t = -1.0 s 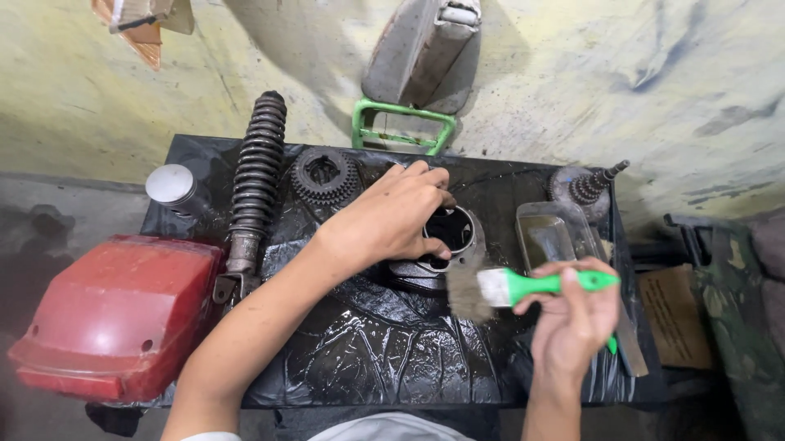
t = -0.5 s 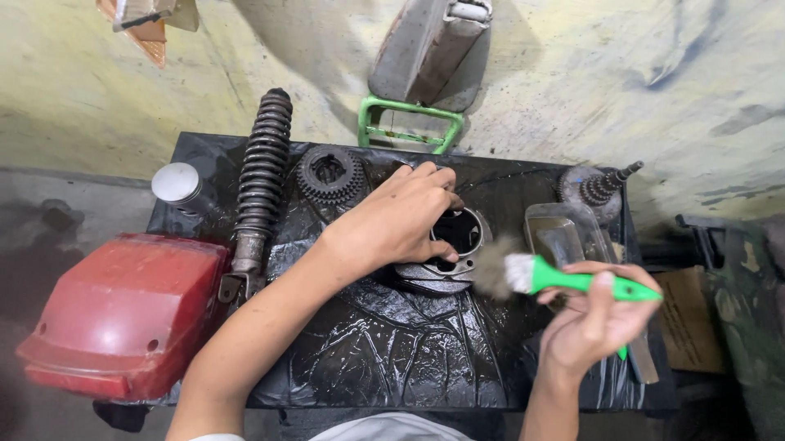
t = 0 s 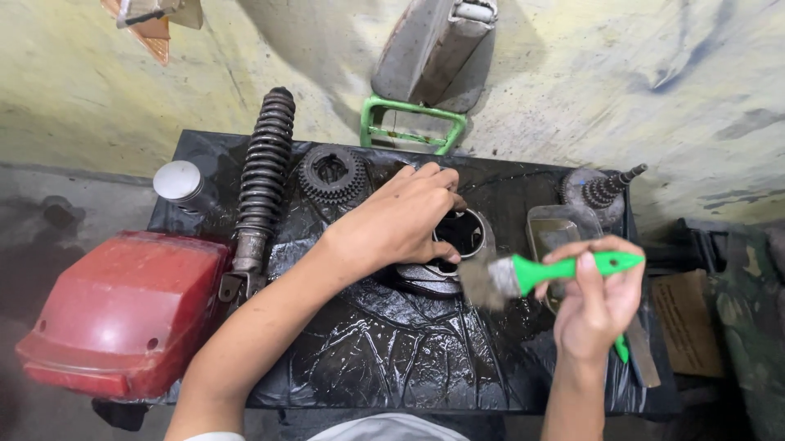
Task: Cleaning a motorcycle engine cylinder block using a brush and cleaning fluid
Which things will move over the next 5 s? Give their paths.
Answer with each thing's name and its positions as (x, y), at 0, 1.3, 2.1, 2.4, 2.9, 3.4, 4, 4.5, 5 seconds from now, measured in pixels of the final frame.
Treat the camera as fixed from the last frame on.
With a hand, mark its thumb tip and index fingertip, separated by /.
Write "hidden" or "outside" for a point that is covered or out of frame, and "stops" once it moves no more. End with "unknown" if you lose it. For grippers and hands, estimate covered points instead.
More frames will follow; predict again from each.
green-handled paintbrush: (540, 273) (552, 221) (553, 207) (548, 204) (533, 203) (543, 211) (537, 212) (575, 263) (524, 316)
right hand: (593, 255)/(610, 248) (595, 188)/(596, 176) (595, 186)/(598, 176) (587, 185)/(590, 177) (573, 187)/(575, 183) (577, 189)/(581, 184) (577, 204)/(594, 200) (619, 261)/(646, 261) (567, 310)/(586, 305)

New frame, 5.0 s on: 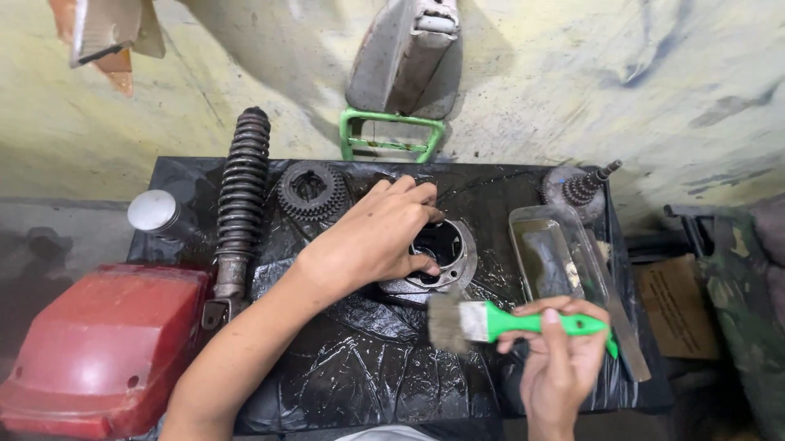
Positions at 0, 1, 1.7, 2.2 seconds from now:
green-handled paintbrush: (507, 322) (457, 327) (387, 297) (430, 188)
left hand: (434, 278)/(437, 215) (452, 258)/(430, 210) (409, 185)/(408, 150) (404, 189)/(403, 158)
right hand: (548, 313)/(567, 307) (479, 362)/(490, 355) (404, 308)/(383, 312) (436, 169)/(443, 162)

